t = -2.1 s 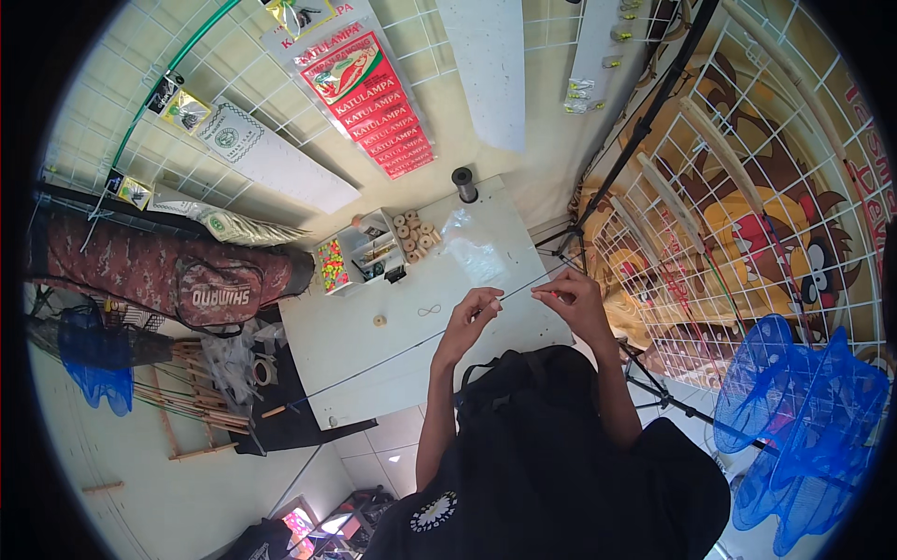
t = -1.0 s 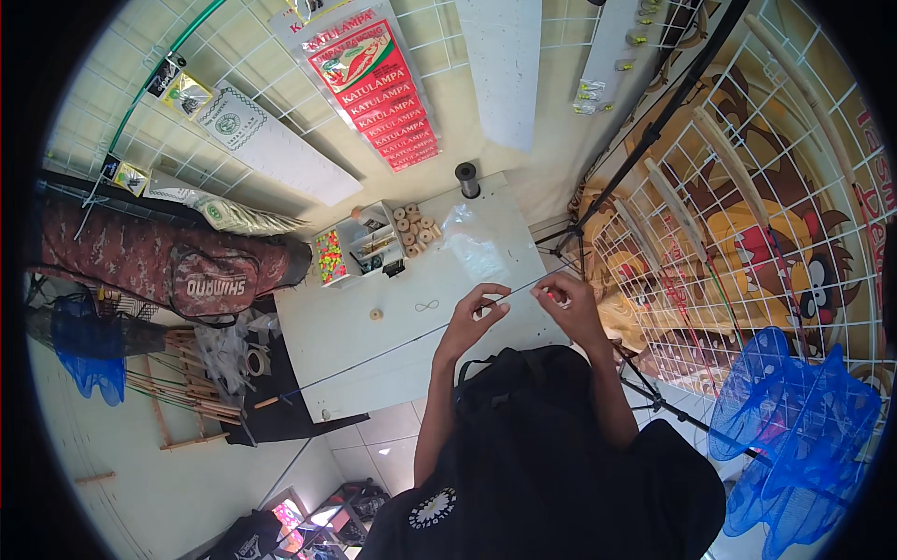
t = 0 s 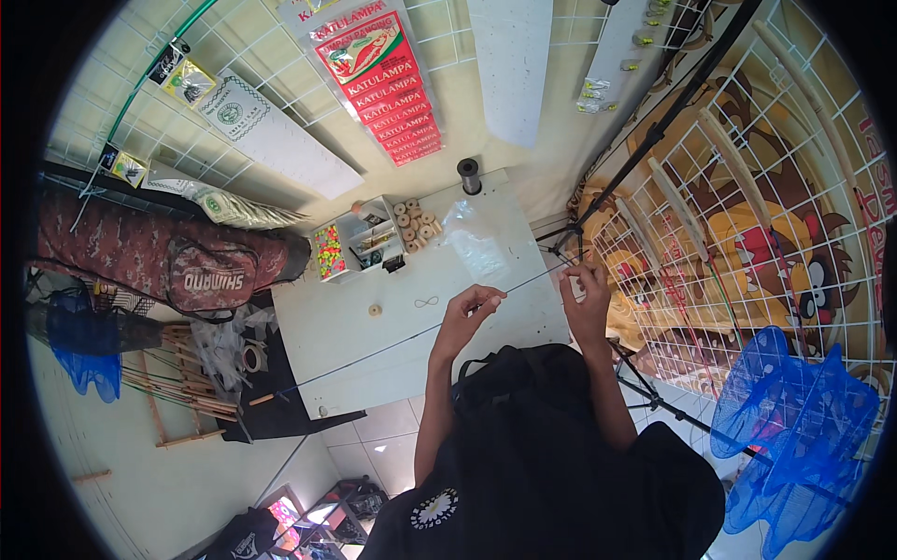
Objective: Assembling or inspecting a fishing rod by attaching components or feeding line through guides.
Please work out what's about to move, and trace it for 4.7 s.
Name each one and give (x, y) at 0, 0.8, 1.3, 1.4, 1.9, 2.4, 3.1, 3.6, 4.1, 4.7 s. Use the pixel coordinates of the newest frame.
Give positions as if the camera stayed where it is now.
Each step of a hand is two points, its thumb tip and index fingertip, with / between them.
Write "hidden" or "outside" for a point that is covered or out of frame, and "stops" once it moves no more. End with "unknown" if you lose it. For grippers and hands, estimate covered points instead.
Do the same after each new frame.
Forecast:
left hand: (498, 301)/(500, 300) (504, 312)/(502, 310) (500, 311)/(499, 307) (499, 311)/(499, 307) (495, 310)/(488, 295) stops
right hand: (561, 277)/(566, 274) (516, 314)/(515, 304) (514, 311)/(521, 307) (509, 314)/(517, 309) (517, 305)/(521, 302) (507, 306)/(511, 305) (504, 305)/(508, 308) stops

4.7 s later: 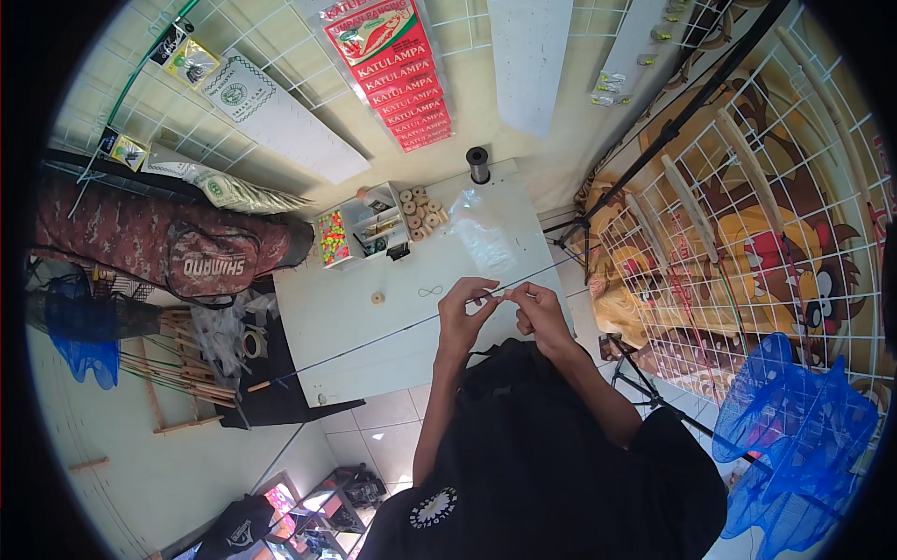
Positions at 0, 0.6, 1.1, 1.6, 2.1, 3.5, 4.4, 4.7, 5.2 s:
left hand: (498, 299)/(494, 285) (501, 299)/(495, 285) (500, 300)/(496, 285) (498, 298)/(494, 283) (497, 297)/(495, 282) (493, 298)/(490, 287) (492, 296)/(489, 290) (484, 287)/(478, 285) (487, 276)/(485, 278)

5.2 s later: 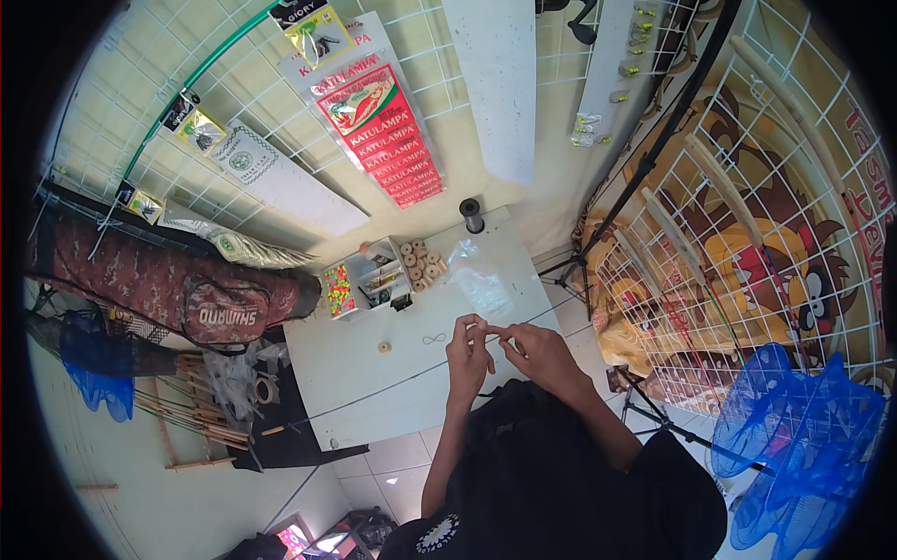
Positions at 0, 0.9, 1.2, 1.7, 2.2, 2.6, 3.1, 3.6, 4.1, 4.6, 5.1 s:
thin blue fishing rod with a wooden handle: (429, 370) (419, 374) (417, 374) (416, 379) (416, 384) (417, 383) (415, 381) (411, 374) (420, 368) (421, 372) (419, 375)
left hand: (483, 323)/(482, 325) (492, 332)/(493, 332) (490, 332)/(492, 333) (485, 337)/(486, 335) (499, 352)/(487, 336) (495, 346)/(491, 338) (495, 344)/(486, 333) (498, 335)/(489, 327) (494, 334)/(488, 331) (492, 339)/(487, 335) (488, 341)/(479, 326)
right hand: (505, 347)/(505, 338) (503, 337)/(498, 332) (498, 338)/(498, 329) (500, 343)/(496, 338) (502, 349)/(498, 343) (500, 346)/(499, 340) (498, 342)/(497, 334) (500, 335)/(501, 328) (499, 327)/(500, 321) (499, 331)/(499, 325) (498, 335)/(495, 317)

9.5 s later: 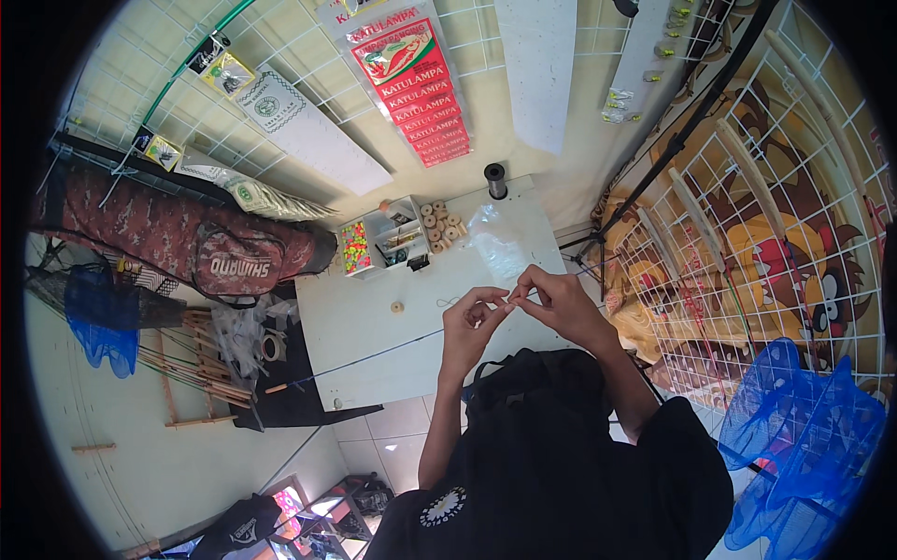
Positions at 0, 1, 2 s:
left hand: (511, 309)/(505, 297) (506, 305)/(500, 301) (510, 300)/(491, 280)

